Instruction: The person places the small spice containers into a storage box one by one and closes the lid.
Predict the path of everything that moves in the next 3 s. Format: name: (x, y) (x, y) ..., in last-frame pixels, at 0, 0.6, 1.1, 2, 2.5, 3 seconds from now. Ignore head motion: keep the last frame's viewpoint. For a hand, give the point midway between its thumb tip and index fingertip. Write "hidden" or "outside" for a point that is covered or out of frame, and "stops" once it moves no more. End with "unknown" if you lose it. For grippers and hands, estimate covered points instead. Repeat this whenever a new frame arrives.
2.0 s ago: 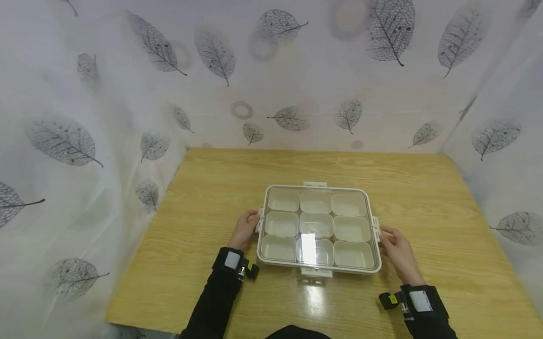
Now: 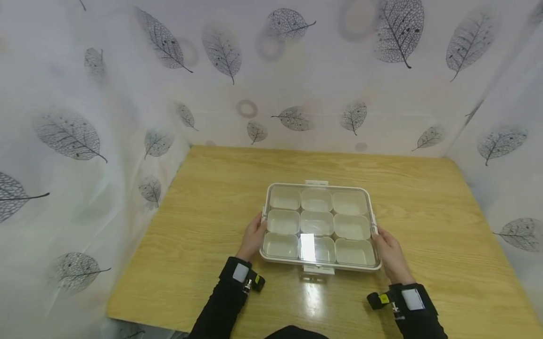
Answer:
left hand: (264, 215) (262, 216) (310, 250) (320, 262) (320, 261) unknown
right hand: (377, 229) (378, 223) (342, 194) (313, 191) (312, 193) unknown

